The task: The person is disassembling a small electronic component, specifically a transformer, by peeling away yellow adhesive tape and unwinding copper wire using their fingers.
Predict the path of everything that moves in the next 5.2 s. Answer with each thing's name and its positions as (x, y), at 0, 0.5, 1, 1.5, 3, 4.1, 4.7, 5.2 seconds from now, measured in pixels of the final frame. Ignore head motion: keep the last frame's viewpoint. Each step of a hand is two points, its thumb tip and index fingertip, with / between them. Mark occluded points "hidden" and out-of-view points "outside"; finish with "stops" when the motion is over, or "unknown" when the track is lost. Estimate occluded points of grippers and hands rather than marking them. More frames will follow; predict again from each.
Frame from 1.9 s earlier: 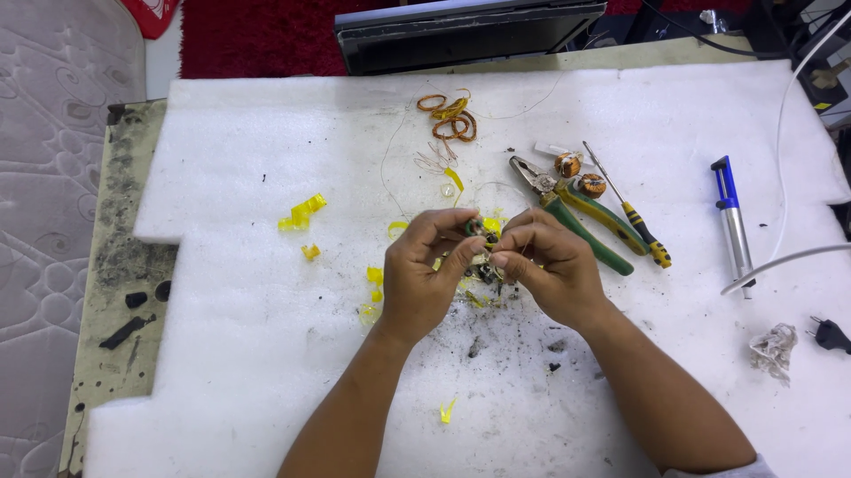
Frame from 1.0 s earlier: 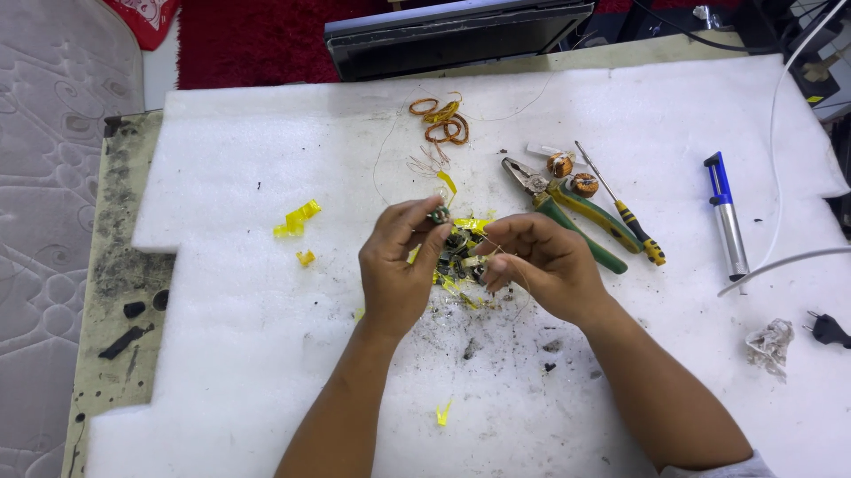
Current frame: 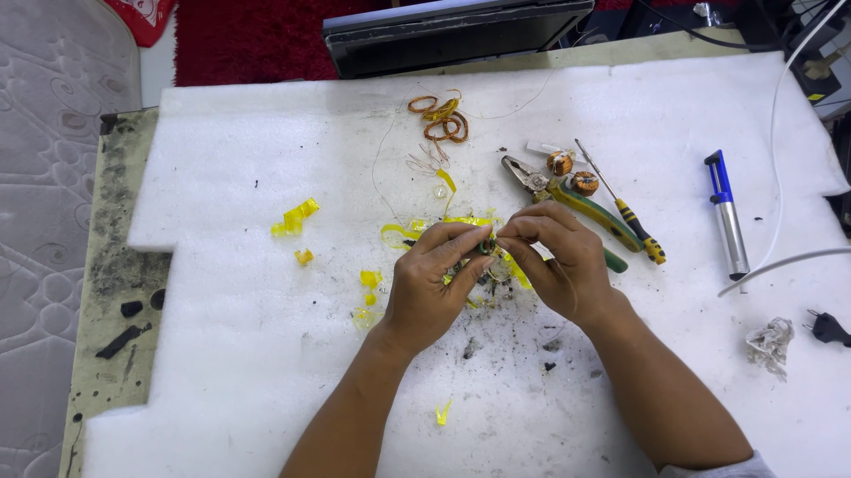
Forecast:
small green toroidal core with copper wire: (487, 244) (481, 241) (478, 236) (474, 232) (473, 234) (430, 208) (422, 206) (442, 215)
left hand: (486, 255)/(489, 224) (483, 252)/(484, 224) (476, 248)/(478, 220) (473, 245)/(470, 220) (473, 243)/(470, 218) (431, 218)/(427, 195) (426, 216)/(417, 192) (447, 224)/(440, 200)
right hand: (502, 237)/(502, 232) (505, 241)/(505, 233) (489, 252)/(492, 248) (487, 255)/(489, 250) (489, 263)/(495, 261) (496, 300)/(498, 287) (496, 314)/(486, 338) (614, 317)/(454, 249)

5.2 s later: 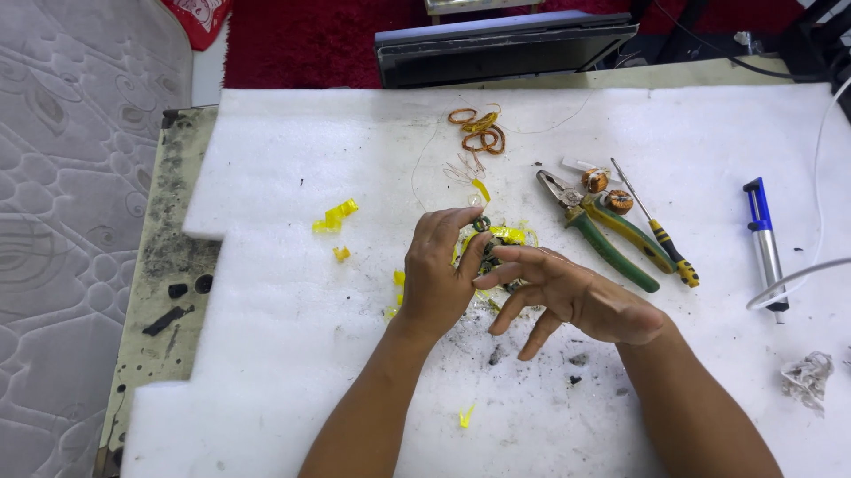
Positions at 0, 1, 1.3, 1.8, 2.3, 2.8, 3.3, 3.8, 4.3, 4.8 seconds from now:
small green toroidal core with copper wire: (481, 223) (513, 249) (516, 254) (511, 251) (513, 261) (510, 265) (510, 254) (514, 258) stops
left hand: (485, 232)/(481, 208) (516, 261)/(515, 235) (521, 266)/(521, 240) (512, 260)/(514, 231) (282, 198)/(320, 175) (203, 231)/(265, 166) (510, 270)/(513, 235) (517, 275)/(519, 240) (517, 271)/(521, 243) (522, 278)/(526, 239)
right hand: (655, 331)/(492, 256) (527, 265)/(535, 241) (527, 255)/(531, 250) (528, 255)/(534, 250) (530, 253)/(527, 252) (526, 260)/(520, 257) (524, 256)/(527, 253) (526, 256)/(526, 250) (533, 255)/(531, 253) (534, 253)/(533, 255)

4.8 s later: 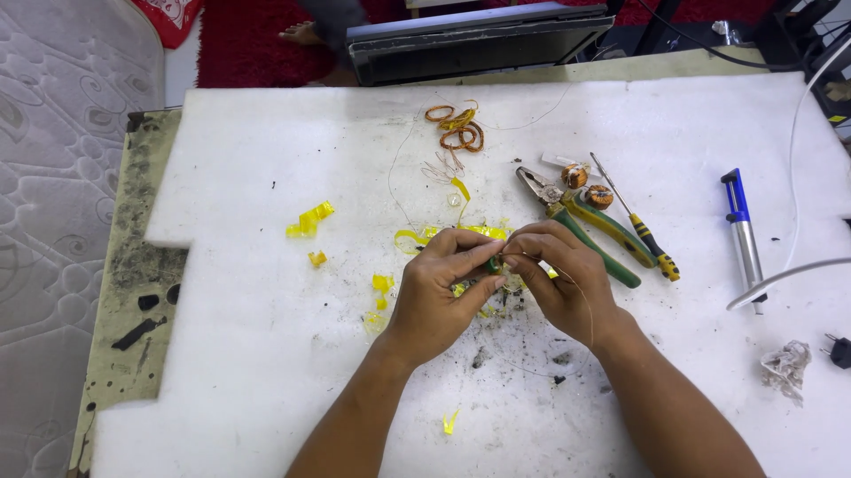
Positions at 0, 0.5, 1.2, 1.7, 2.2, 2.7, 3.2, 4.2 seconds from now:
small green toroidal core with copper wire: (495, 263) (492, 263) (489, 257) (489, 258) (475, 244) (385, 200) (484, 251) (489, 259)
left hand: (499, 279)/(501, 239) (494, 279)/(497, 239) (495, 274)/(493, 242) (496, 273)/(489, 246) (481, 254)/(473, 232) (394, 207)/(380, 193) (489, 266)/(485, 233) (493, 272)/(494, 238)
right hand: (510, 253)/(509, 254) (507, 259)/(505, 257) (501, 267)/(501, 250) (500, 268)/(502, 256) (496, 298)/(504, 294) (571, 372)/(515, 306) (512, 260)/(516, 248) (511, 263)/(510, 255)

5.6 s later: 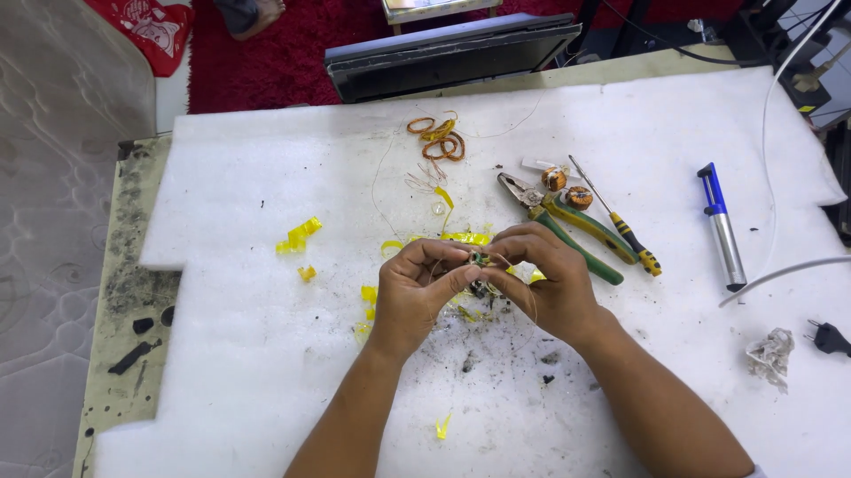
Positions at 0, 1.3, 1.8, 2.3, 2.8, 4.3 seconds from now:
small green toroidal core with copper wire: (480, 259) (460, 250) (388, 214) (705, 277) (630, 286) hidden
left hand: (479, 268)/(466, 257) (468, 261)/(456, 237) (393, 220)/(382, 202) (395, 226)/(397, 219) (585, 378)/(567, 338) (441, 265)/(448, 262)
right hand: (483, 273)/(487, 250) (489, 276)/(497, 279) (506, 299)/(474, 310) (665, 319)/(494, 293) (535, 206)/(508, 232) (604, 221)/(494, 216)

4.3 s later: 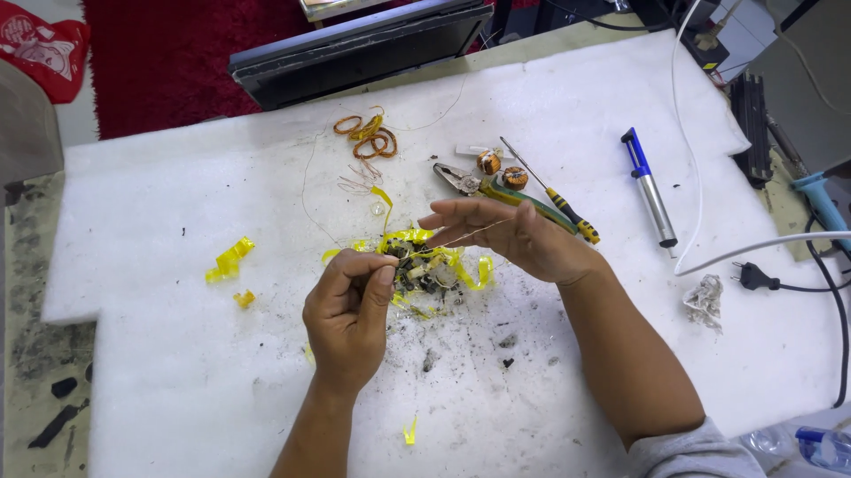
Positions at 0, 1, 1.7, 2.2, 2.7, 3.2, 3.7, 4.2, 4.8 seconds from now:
left hand: (383, 270)/(390, 265) (414, 271)/(424, 250) (417, 282)/(408, 235) (430, 278)/(419, 240) (430, 275)/(422, 238) (433, 277)/(427, 241) (425, 274)/(420, 238) (434, 274)/(422, 237) (416, 260)/(408, 230)
right hand: (534, 202)/(431, 210) (427, 280)/(418, 288) (432, 254)/(429, 244) (442, 256)/(439, 246) (440, 254)/(429, 249) (439, 257)/(431, 251) (456, 245)/(432, 258) (438, 274)/(437, 264) (442, 277)/(453, 294)

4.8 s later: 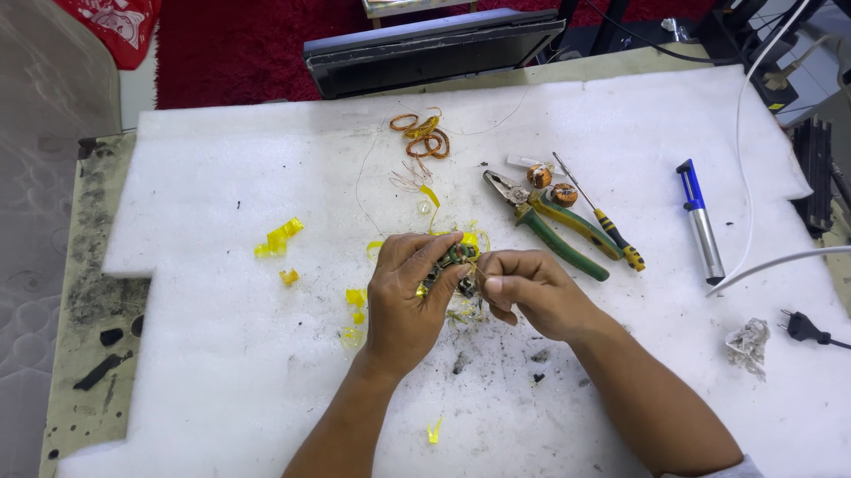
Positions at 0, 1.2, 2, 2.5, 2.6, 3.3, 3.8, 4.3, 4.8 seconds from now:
small green toroidal core with copper wire: (464, 251) (436, 239) (477, 263) (471, 261) (474, 265) (471, 261) (464, 253) (331, 207) (397, 219)
left hand: (462, 263)/(459, 233) (440, 253)/(435, 216) (479, 274)/(483, 240) (472, 271)/(475, 236) (479, 275)/(481, 240) (468, 274)/(468, 240) (469, 264)/(464, 233) (340, 214)/(325, 190) (400, 230)/(394, 199)
right hand: (484, 283)/(493, 302) (475, 293)/(472, 252) (493, 261)/(492, 261) (499, 260)/(496, 255) (487, 265)/(484, 260) (481, 279)/(481, 273) (491, 264)/(497, 264) (529, 270)/(511, 253) (521, 251)/(531, 179)

